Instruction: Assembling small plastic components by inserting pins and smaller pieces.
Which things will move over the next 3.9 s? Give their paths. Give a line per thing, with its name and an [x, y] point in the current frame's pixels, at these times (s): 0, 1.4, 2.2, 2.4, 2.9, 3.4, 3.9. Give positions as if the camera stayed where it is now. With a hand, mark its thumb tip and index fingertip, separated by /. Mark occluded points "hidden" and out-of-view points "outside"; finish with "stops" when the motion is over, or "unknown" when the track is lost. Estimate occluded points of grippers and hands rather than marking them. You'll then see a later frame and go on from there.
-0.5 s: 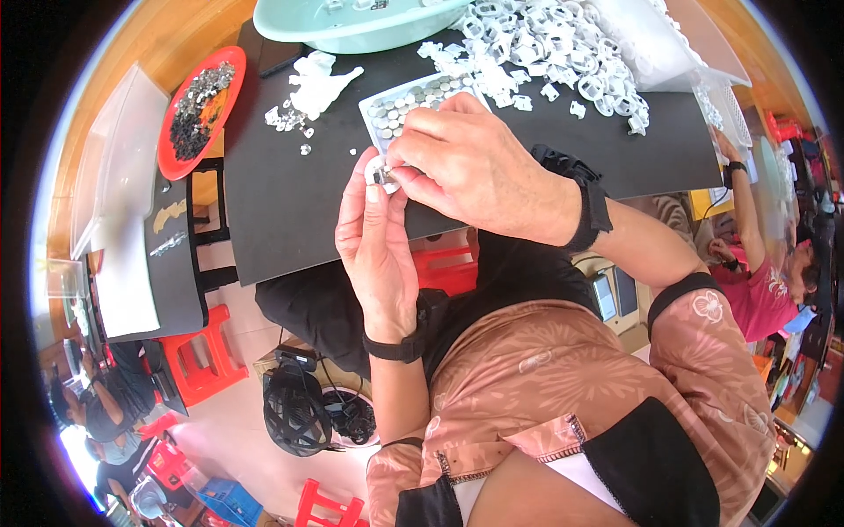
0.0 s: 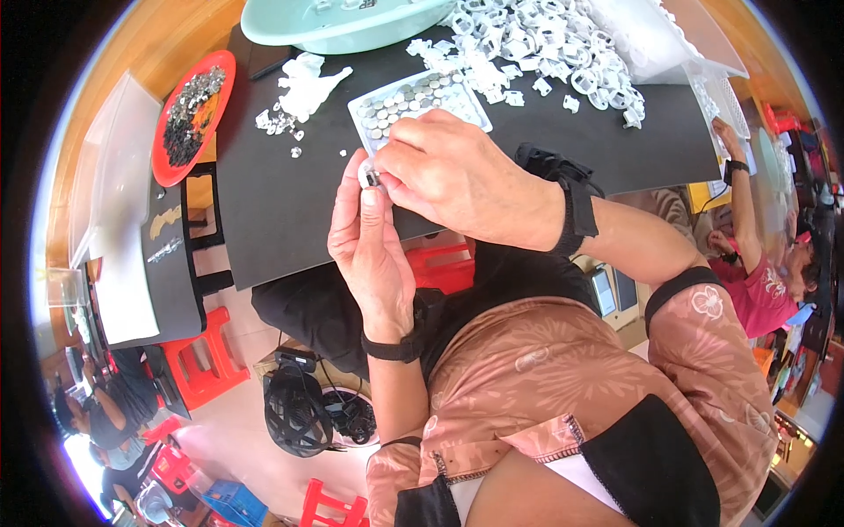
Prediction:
round white plastic housing with metal contacts: [371, 174] [374, 174] [379, 183] [401, 180] [465, 161] [293, 50] [309, 47]
small white plastic cover: [571, 103] [571, 103] [571, 103] [572, 103] [530, 81] [283, 22] [309, 26]
left hand: [368, 189]/[358, 157] [358, 184]/[356, 148] [358, 196]/[357, 157] [377, 188]/[378, 154] [456, 138]/[469, 137] [290, 52]/[296, 56] [301, 54]/[305, 52]
right hand: [397, 185]/[395, 167] [382, 175]/[388, 166] [578, 100]/[581, 97] [569, 108]/[575, 106] [530, 89]/[528, 91] [314, 32]/[310, 49] [329, 22]/[325, 29]

